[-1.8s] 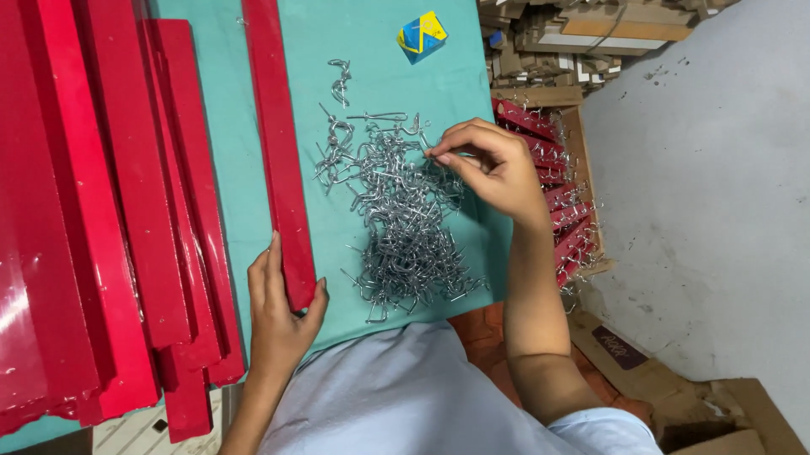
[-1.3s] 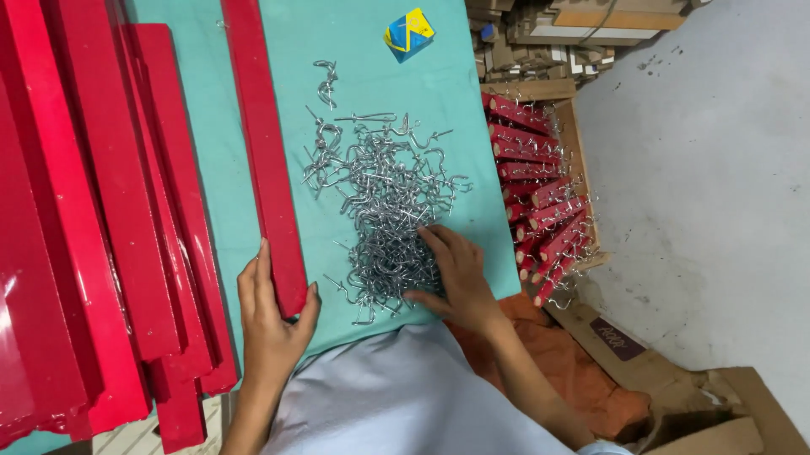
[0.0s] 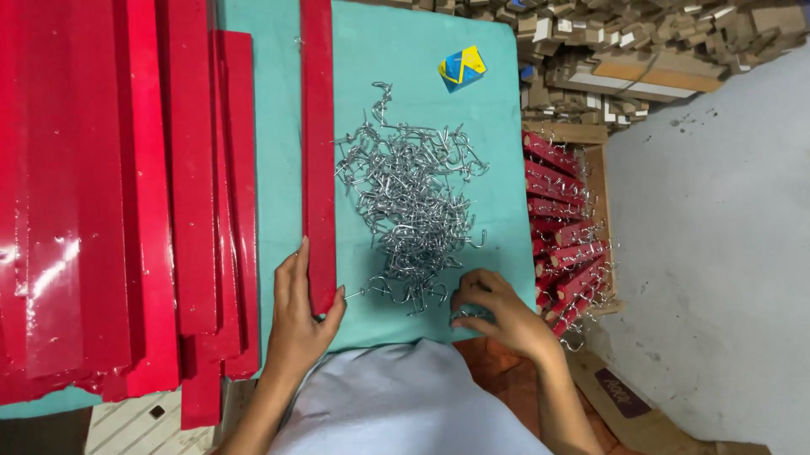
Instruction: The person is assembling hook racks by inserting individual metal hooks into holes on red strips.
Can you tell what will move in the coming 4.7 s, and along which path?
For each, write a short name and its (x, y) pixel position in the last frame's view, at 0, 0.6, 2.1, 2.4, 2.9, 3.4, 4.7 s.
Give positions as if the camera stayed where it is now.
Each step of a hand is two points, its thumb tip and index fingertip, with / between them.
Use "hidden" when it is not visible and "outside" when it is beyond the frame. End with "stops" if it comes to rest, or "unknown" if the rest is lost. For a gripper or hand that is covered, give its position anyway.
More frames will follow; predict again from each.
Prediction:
metal hook: (458, 315) (471, 225) (340, 279) (341, 285) (342, 285) (342, 287) (336, 293)
right hand: (451, 325)/(450, 309) (468, 231)/(469, 209) (347, 286)/(343, 273) (350, 290)/(346, 275) (353, 290)/(347, 279) (356, 291)/(345, 283) (349, 293)/(333, 287)

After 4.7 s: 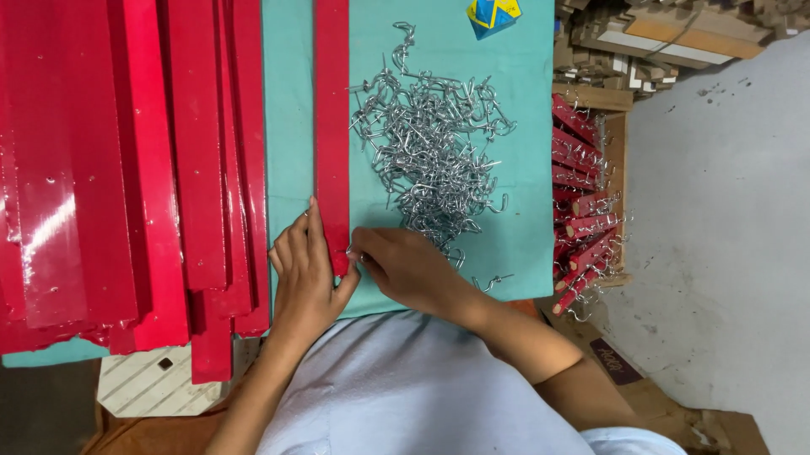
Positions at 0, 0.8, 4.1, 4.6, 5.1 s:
long red strip: (332, 114) (334, 109) (336, 133) (335, 130) (325, 128)
metal hook: (351, 254) hidden hidden hidden (345, 281)
right hand: (364, 254)/(348, 248) (361, 261)/(333, 250) (357, 294)/(353, 288) (373, 288)/(358, 287) (496, 291)/(480, 276)

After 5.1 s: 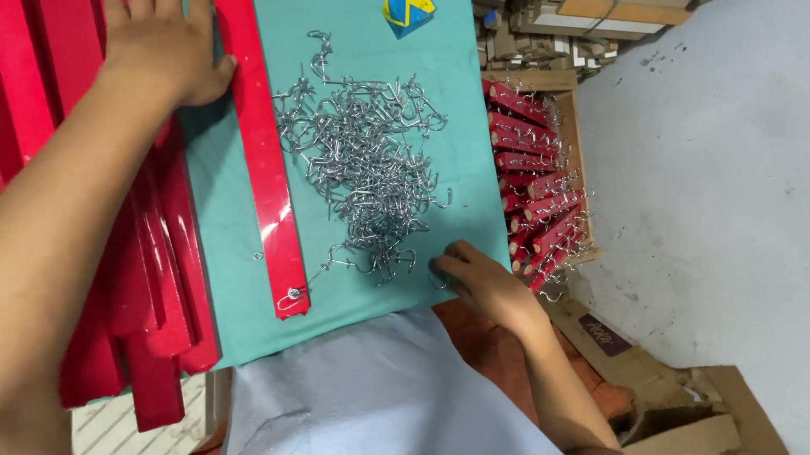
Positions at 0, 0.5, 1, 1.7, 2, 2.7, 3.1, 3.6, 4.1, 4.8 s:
long red strip: (261, 145) (263, 154) (256, 148) (256, 146) (255, 144) (255, 143) (236, 142) (241, 144) (246, 141) (257, 142)
metal hook: (442, 278) (359, 224) (277, 186) (271, 210) (275, 215) (282, 226) stops
metal hook: hidden hidden hidden hidden hidden hidden (316, 244) (334, 211) (266, 114) (270, 117)
left hand: (236, 63)/outside (286, 290)/(264, 217) (333, 297)/(272, 227) (322, 292)/(274, 227) (323, 290)/(274, 227) (323, 291)/(272, 223) (306, 294)/(271, 233) (310, 228)/(309, 224) (311, 230)/(257, 163) (305, 235)/(273, 172)
right hand: (456, 283)/(438, 271) (356, 235)/(363, 224) (279, 208)/(263, 180) (272, 213)/(249, 197) (282, 233)/(266, 228) (337, 247)/(337, 243) (338, 230)/(340, 237) (327, 252)/(303, 198) (270, 135)/(259, 125) (268, 137)/(264, 130)

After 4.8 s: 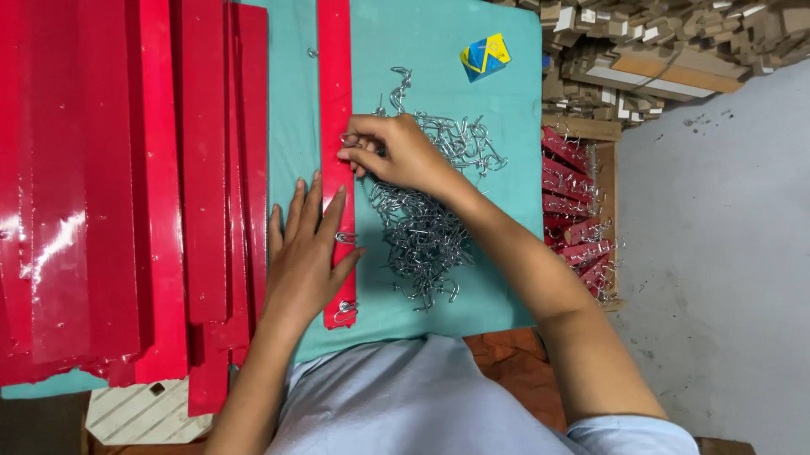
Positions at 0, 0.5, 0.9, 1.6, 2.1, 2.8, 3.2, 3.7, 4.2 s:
metal hook: (351, 140) (342, 155) (340, 165) stops
metal hook: (493, 238) (493, 238) (493, 238) (493, 238) (492, 237) (436, 130) (360, 81) (357, 85) (341, 86)
left hand: (361, 252)/(343, 189) (366, 246)/(346, 185) (357, 244)/(343, 185) (350, 259)/(318, 199) (359, 254)/(327, 190) (370, 244)/(334, 174) stops
right hand: (345, 157)/(344, 152) (341, 180)/(340, 159) (393, 106)/(375, 96) (449, 115)/(465, 102) (493, 236)/(507, 231) (427, 142)/(433, 122) (359, 79)/(359, 77) (360, 81)/(358, 83) (352, 75)/(358, 83)

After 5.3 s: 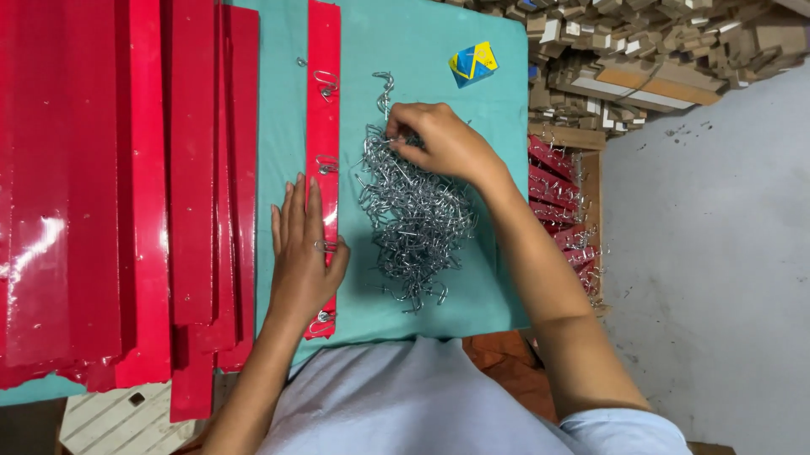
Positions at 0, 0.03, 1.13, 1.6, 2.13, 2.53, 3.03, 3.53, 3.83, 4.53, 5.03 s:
long red strip: (323, 168) (323, 168) (326, 171) (327, 172) (325, 173) (326, 173) (325, 172) (325, 174) (326, 166) (398, 208) (475, 242)
metal hook: (321, 320) (321, 320) (321, 320) (321, 320) (321, 320) (321, 320) (321, 320) (321, 320) (307, 336) (289, 380) (303, 329)
metal hook: (327, 246) (327, 246) (327, 246) (327, 246) (327, 246) (327, 246) (327, 246) (327, 246) (318, 260) (336, 303) (381, 281)
metal hook: (327, 164) (327, 164) (327, 164) (327, 164) (327, 164) (327, 164) (327, 164) (327, 164) (328, 169) (399, 220) (480, 246)
metal hook: (327, 85) (327, 85) (327, 85) (327, 85) (327, 85) (327, 85) (327, 85) (327, 85) (338, 71) (461, 130) (567, 212)
metal hook: (392, 139) (395, 140) (342, 3) (335, 3) (339, 8) (341, 12) (334, 12) (331, 15) outside (528, 54) (642, 192)
left hand: (338, 243)/(315, 181) (338, 243)/(315, 181) (343, 245)/(317, 186) (343, 248)/(318, 188) (342, 250)/(316, 188) (342, 249)/(316, 186) (341, 249)/(315, 186) (341, 248)/(316, 188) (338, 247)/(307, 180) (350, 315)/(336, 235) (286, 312)/(319, 271)
right hand: (393, 149)/(394, 138) (399, 151)/(399, 139) (345, 24)/(350, 7) (325, 12)/(337, 10) (343, 12)/(340, 6) (341, 17)/(336, 14) (341, 20)/(334, 16) (333, 26)/(328, 25) (354, 8)/outside (543, 35)/(506, 52) (650, 182)/(606, 178)

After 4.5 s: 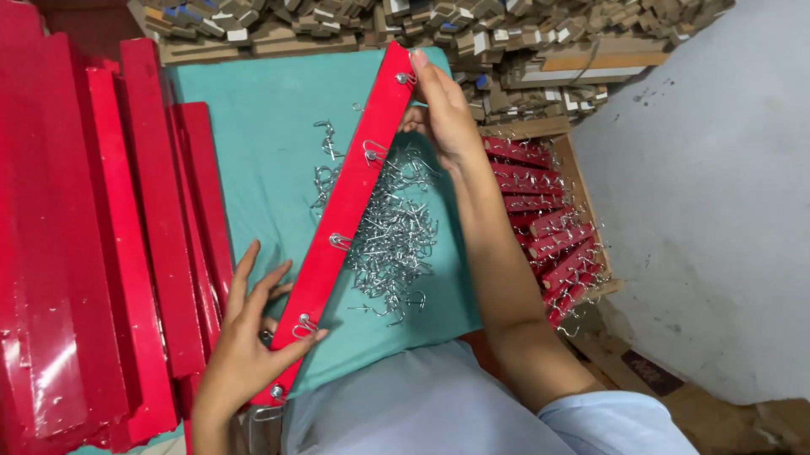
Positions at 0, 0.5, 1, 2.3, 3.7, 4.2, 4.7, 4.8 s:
long red strip: (338, 230) (420, 246) (525, 288) (564, 190) (552, 200) stops
metal hook: (271, 402) (274, 353) (356, 317) (495, 203) hidden hidden hidden hidden
metal hook: (305, 326) (344, 299) (439, 303) (533, 197) hidden hidden hidden hidden
metal hook: (339, 240) (420, 245) (527, 289) (572, 190) hidden hidden hidden hidden
metal hook: (373, 152) (489, 196) (601, 277) (603, 182) hidden hidden hidden hidden
metal hook: (406, 77) (548, 162) (656, 273) (627, 179) hidden hidden hidden hidden
long dark red strip: (162, 202) (162, 202) (162, 202) (162, 202) (162, 202) (186, 198) (214, 197) (216, 193)
left hand: (320, 334)/(292, 267) (252, 341)/(291, 303) (392, 331)/(387, 291) (543, 195)/(515, 191) (475, 233)/(482, 217) (236, 310)/(212, 270) (241, 324)/(234, 270) (239, 322)/(234, 273)
right hand: (416, 59)/(398, 79) (560, 152)/(529, 159) (663, 266)/(625, 252) (595, 182)/(610, 189) (555, 202)/(553, 191) (397, 248)/(385, 240) (348, 280)/(336, 277) (344, 290)/(331, 283)

